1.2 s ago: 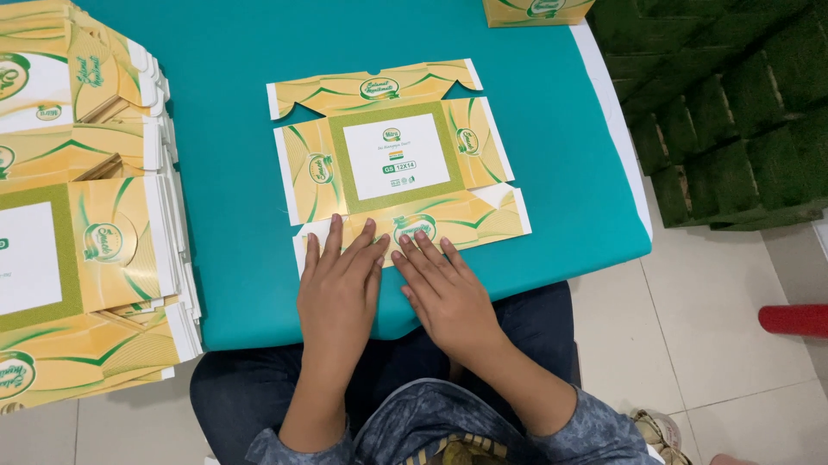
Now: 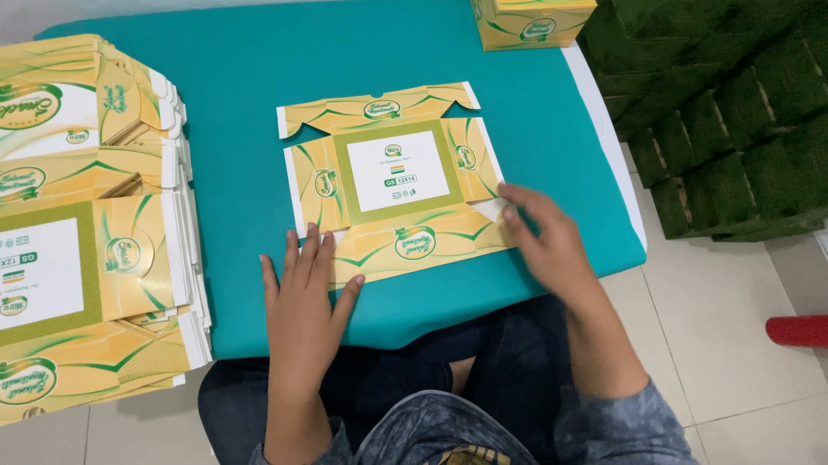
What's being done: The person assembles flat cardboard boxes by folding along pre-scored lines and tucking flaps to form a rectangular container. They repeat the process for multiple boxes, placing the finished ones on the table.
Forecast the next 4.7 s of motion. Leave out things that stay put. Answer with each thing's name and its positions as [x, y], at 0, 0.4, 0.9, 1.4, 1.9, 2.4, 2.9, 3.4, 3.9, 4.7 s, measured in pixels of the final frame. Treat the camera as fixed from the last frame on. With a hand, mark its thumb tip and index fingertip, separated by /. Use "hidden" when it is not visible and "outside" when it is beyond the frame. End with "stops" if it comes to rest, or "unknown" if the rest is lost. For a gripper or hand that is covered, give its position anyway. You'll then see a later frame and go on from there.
yellow and white cardboard box blank: [397, 176] [404, 176] [512, 72] [419, 181] [403, 181] stops
left hand: [361, 279]/[330, 233] [361, 280]/[329, 228] [311, 269]/[274, 229] [287, 279]/[313, 255] [291, 245]/[269, 231] [290, 236]/[269, 219] [292, 242]/[292, 231] [310, 262]/[312, 235] [337, 265]/[330, 238] [360, 266]/[349, 237]
right hand: [507, 214]/[499, 191] [487, 153]/[491, 144] [591, 151]/[605, 147] [406, 269]/[391, 257] [390, 277]/[379, 249] [317, 282]/[301, 252] [318, 290]/[309, 256] [369, 309]/[351, 260] [433, 227]/[433, 213] [356, 272]/[343, 244]

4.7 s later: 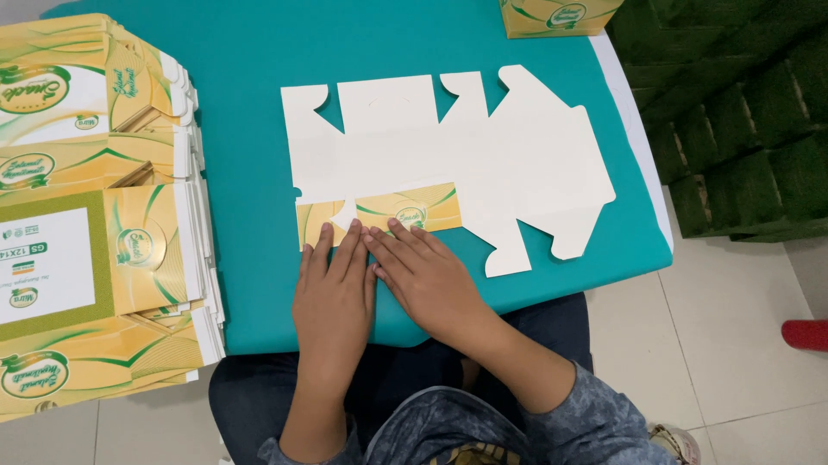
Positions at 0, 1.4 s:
left hand: [378, 263]/[367, 233] [437, 262]/[433, 225]
right hand: [375, 270]/[362, 240] [505, 286]/[495, 241]

